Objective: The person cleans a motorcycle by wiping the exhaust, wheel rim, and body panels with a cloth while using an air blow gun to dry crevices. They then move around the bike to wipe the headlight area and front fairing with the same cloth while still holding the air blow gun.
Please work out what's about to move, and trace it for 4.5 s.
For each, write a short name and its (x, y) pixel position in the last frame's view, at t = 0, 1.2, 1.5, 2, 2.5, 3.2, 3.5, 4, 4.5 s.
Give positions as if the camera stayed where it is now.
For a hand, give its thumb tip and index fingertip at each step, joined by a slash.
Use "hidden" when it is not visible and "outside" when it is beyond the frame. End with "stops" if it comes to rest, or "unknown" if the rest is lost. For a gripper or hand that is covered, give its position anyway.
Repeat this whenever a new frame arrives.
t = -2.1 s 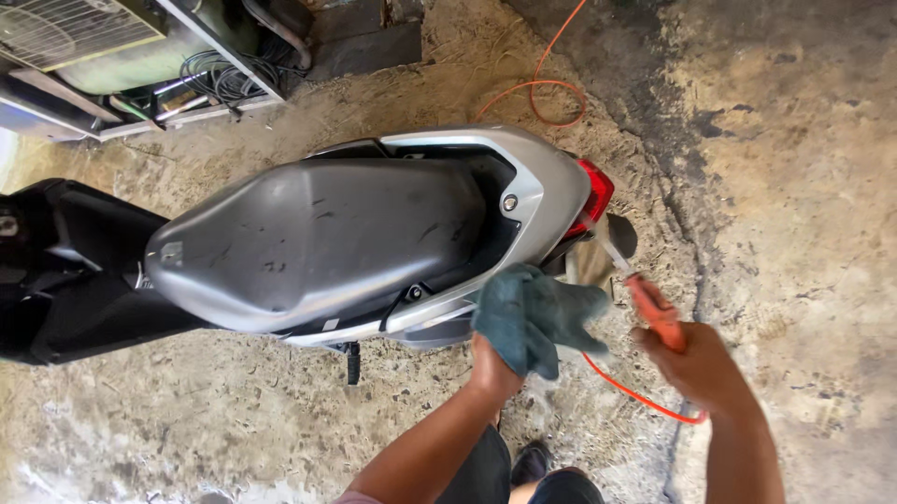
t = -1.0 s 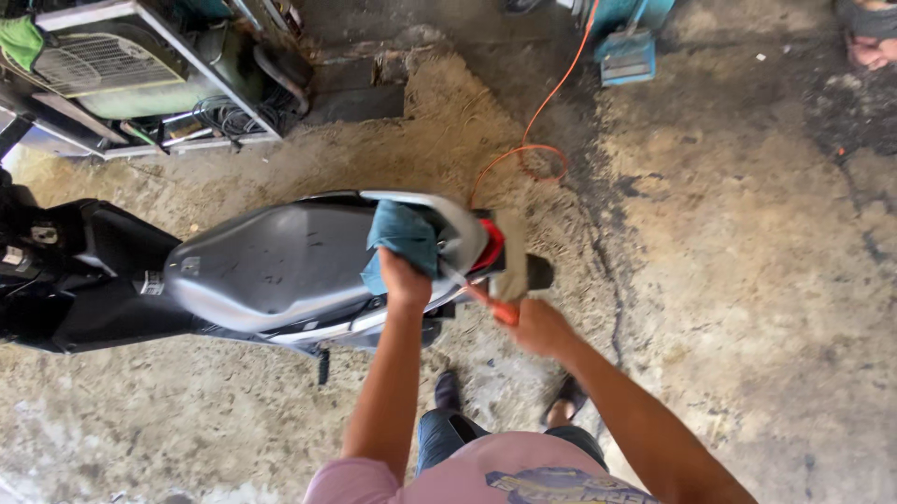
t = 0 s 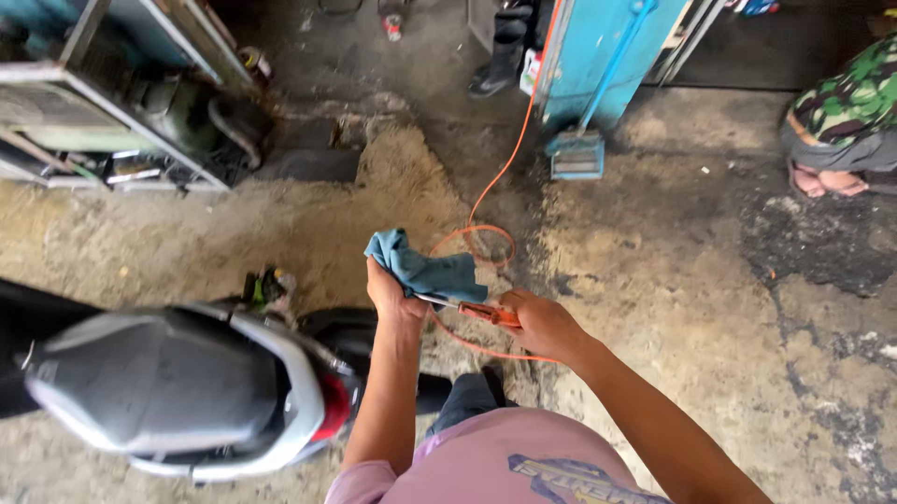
blue cloth: (423, 269) outside outside outside outside outside outside (232, 84) (152, 137)
orange air blow gun with hose: (489, 314) outside outside outside outside hidden hidden hidden hidden
left hand: (374, 251)/(390, 242) outside outside outside outside outside (225, 6)/(233, 5) (136, 64)/(144, 61) (101, 145)/(80, 149)
right hand: (501, 326)/(497, 306) outside outside outside outside outside outside (304, 88)/(297, 98) (215, 92)/(208, 96)

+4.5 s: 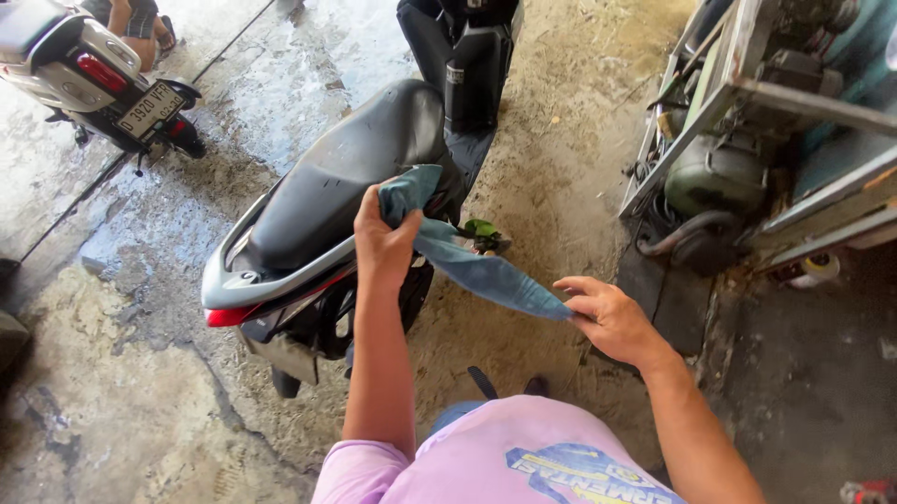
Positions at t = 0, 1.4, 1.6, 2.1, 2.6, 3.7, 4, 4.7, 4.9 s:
blue cloth: (455, 255) (590, 16) (605, 19) outside outside outside outside (422, 10) (429, 20)
left hand: (419, 208)/(406, 187) (530, 41)/(533, 36) (570, 3)/outside outside outside outside outside outside (434, 7)/(447, 0)
right hand: (575, 320)/(566, 310) outside outside/(624, 6) outside outside outside outside outside outside

